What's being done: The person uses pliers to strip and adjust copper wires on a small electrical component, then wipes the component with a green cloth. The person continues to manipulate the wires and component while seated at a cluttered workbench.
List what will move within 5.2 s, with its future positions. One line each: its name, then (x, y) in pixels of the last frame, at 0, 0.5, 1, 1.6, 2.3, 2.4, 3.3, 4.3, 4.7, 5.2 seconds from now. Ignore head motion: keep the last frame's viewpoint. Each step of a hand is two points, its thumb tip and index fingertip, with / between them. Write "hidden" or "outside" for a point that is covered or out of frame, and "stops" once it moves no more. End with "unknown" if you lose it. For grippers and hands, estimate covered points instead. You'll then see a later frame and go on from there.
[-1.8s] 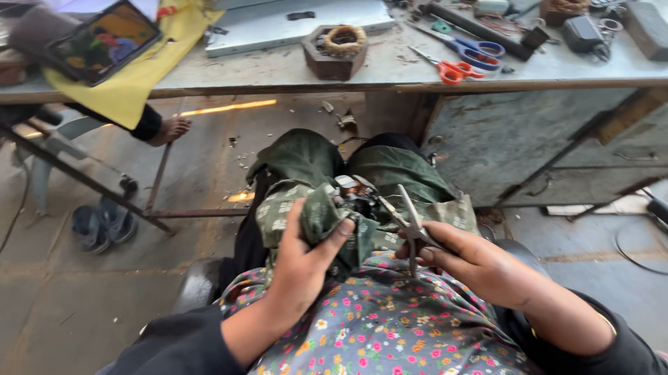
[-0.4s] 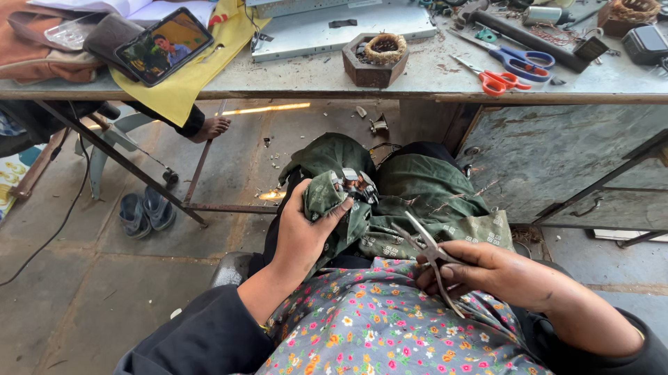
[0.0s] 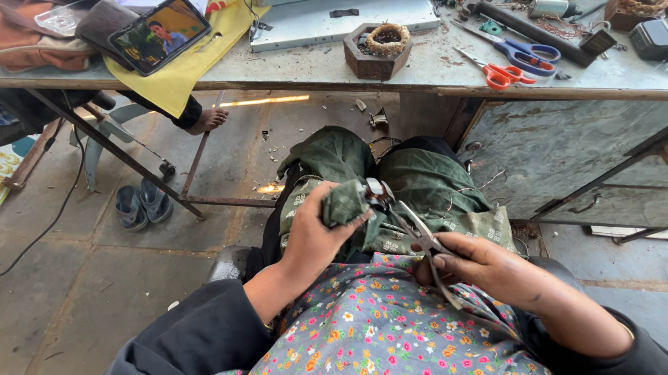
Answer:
metal needle-nose pliers: (428, 242) (436, 228) (447, 209) (430, 224) (454, 207) (466, 186) (431, 203) (442, 193) (407, 214) (363, 250)
green patterned cloth: (350, 214) (338, 219) (338, 220) (315, 217) (268, 209) (262, 214) (301, 206) (219, 219) stops
small copper-wound electrical component: (378, 194) (384, 204) (370, 192) (346, 200) (287, 152) (324, 171) (326, 192) hidden hidden hidden
thin copper wire strand: hidden hidden hidden hidden (404, 172) (422, 161) (467, 161) (418, 169) (396, 149) (383, 159)
left hand: (369, 215)/(349, 195) (373, 230)/(358, 209) (357, 209)/(350, 184) (332, 214)/(321, 194) (286, 168)/(272, 157) (313, 190)/(304, 170) (317, 204)/(313, 183) (356, 185)/(365, 191) (337, 172)/(348, 178) (394, 223)/(408, 231)
right hand: (435, 259)/(416, 258) (444, 245)/(425, 237) (448, 228)/(434, 221) (453, 253)/(446, 254) (483, 234)/(477, 233) (484, 200)/(472, 198) (444, 222)/(427, 210) (453, 215)/(445, 193) (435, 234)/(424, 203) (457, 205)/(475, 164)

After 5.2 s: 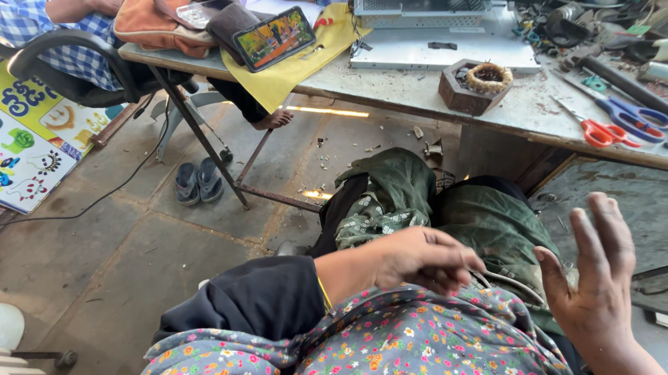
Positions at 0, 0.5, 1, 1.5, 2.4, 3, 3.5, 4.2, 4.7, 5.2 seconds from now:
thin copper wire strand: (463, 189) (449, 195) (495, 264) (508, 265) (465, 221) (479, 241) (521, 264) (494, 268) (501, 246) (462, 196)
left hand: (467, 254)/(477, 265) (449, 203)/(466, 190) (477, 278)/(504, 253) (489, 266)/(511, 271) (456, 222)/(463, 177) (468, 251)/(482, 208) (494, 285)/(527, 287) (480, 287)/(502, 260) (478, 253)/(515, 249) (466, 225)/(479, 186)
right hand: (541, 251)/(574, 214) (486, 290)/(471, 259) (500, 287)/(509, 270) (532, 283)/(538, 256) (505, 314)/(482, 278) (525, 324)/(500, 293) (537, 275)/(524, 252) (511, 289)/(507, 265) (547, 262)/(546, 243) (503, 299)/(479, 259)

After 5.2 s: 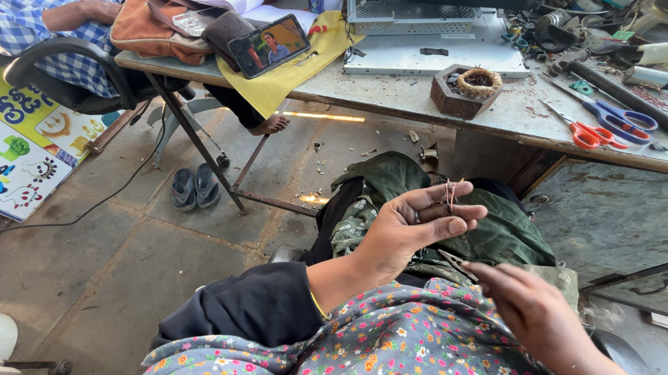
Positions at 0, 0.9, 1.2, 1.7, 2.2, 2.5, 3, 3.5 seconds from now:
thin copper wire strand: (451, 198) (462, 210) (465, 229) (446, 188) (500, 262) (460, 203) (445, 215) (426, 202)
left hand: (454, 225)/(466, 187) (462, 232)/(483, 208) (478, 272)/(479, 222) (427, 212)/(455, 177) (480, 266)/(498, 274) (454, 232)/(473, 190) (438, 229)/(442, 224) (416, 204)/(415, 204)
right hand: (493, 298)/(469, 259) (505, 274)/(502, 250) (508, 291)/(495, 264) (495, 282)/(486, 252) (520, 268)/(512, 241) (509, 275)/(495, 250) (513, 269)/(539, 214) (522, 267)/(515, 255)

